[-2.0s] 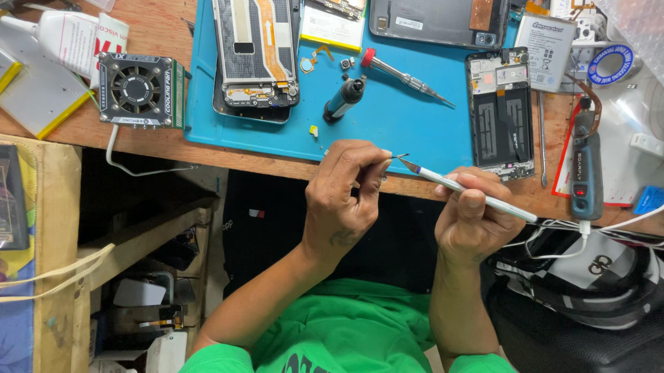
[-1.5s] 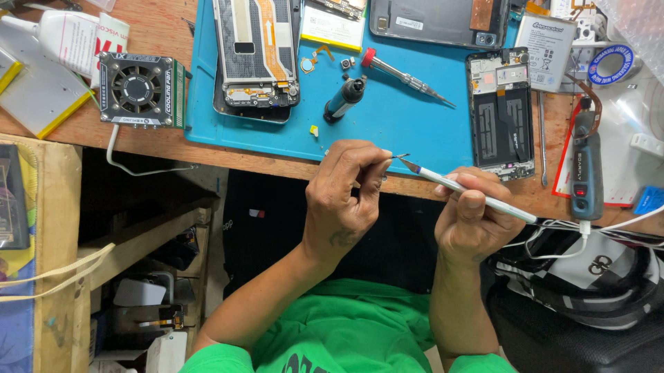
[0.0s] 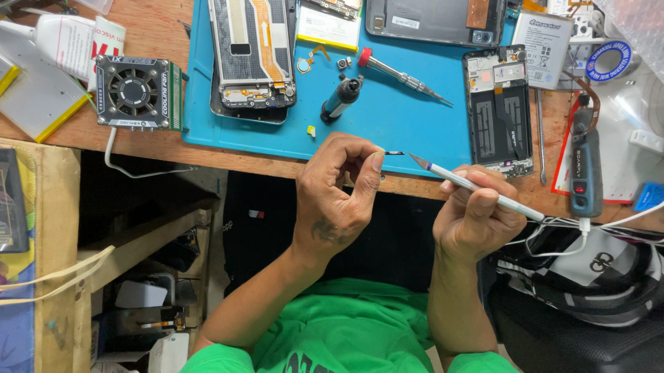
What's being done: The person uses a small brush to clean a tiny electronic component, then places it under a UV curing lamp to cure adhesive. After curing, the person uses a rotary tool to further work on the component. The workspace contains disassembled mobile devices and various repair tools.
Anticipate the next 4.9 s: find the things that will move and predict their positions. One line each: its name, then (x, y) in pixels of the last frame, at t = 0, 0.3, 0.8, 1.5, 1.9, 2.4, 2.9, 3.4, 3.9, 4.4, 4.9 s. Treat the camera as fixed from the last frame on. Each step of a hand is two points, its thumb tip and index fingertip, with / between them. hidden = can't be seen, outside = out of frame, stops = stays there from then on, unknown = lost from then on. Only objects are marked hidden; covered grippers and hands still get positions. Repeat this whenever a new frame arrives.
silver craft knife: (477, 189) (477, 189) (471, 189) (470, 189) (470, 189) (471, 189) (471, 189) (461, 194) stops
right hand: (485, 199)/(474, 178) (484, 200)/(473, 177) (475, 194)/(466, 180) (473, 194)/(468, 179) (472, 196)/(467, 181) (474, 194)/(467, 179) (475, 195)/(469, 180) (466, 207)/(462, 184) (459, 202)/(458, 181) stops

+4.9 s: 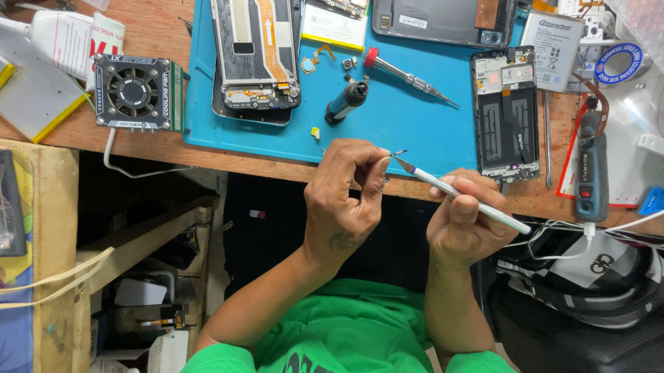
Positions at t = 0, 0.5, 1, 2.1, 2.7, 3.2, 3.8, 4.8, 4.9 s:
silver craft knife: (463, 196) (464, 196) (464, 197) (464, 197) (475, 194) (465, 196) (461, 196) (441, 159) (442, 155)
right hand: (464, 207)/(460, 186) (465, 205)/(460, 186) (465, 205)/(460, 186) (464, 208)/(461, 185) (481, 210)/(475, 182) (468, 211)/(462, 185) (464, 210)/(457, 186) (419, 188)/(429, 155) (419, 188)/(426, 154)

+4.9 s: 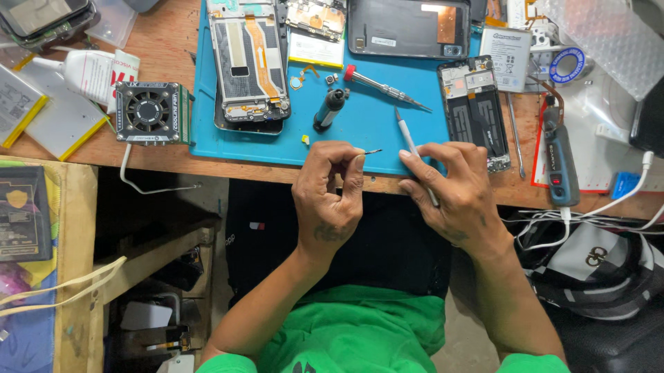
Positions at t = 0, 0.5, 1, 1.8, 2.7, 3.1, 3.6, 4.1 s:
silver craft knife: (416, 155) (416, 148) (419, 177) (419, 177) (419, 177) (419, 177) (419, 177) hidden
UV lamp with cooling fan: (151, 113) (151, 113) (151, 113) (207, 165) (408, 115) (401, 127) (401, 126) (396, 124)
left hand: (364, 155)/(356, 157) (366, 155)/(361, 155) (356, 147)/(347, 141) (356, 155)/(353, 147) (372, 146)/(367, 141) (372, 144)/(372, 138) stops
right hand: (400, 186)/(402, 154) (400, 193)/(407, 149) (192, 202)/(131, 130) (254, 263)/(238, 148) (424, 130)/(417, 94) (427, 150)/(413, 105) (429, 149)/(414, 103) (428, 145)/(408, 101)

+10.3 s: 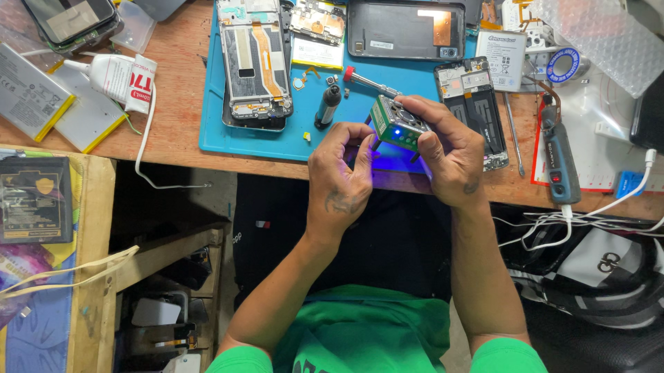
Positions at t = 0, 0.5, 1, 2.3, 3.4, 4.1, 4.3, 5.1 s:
UV lamp with cooling fan: (397, 123) (397, 124) (400, 123) (410, 125) (412, 125) (412, 126) (411, 126) (404, 124)
left hand: (376, 136)/(375, 134) (378, 136)/(375, 134) (378, 138)/(375, 135) (382, 139)/(381, 137) (386, 142)/(384, 136) (384, 140)/(381, 138) (385, 141)/(380, 138) (389, 146)/(387, 139)
right hand: (423, 138)/(407, 103) (423, 138)/(407, 103) (426, 137)/(409, 103) (437, 136)/(414, 101) (442, 135)/(419, 98) (439, 140)/(417, 101) (438, 140)/(416, 100) (426, 138)/(416, 94)

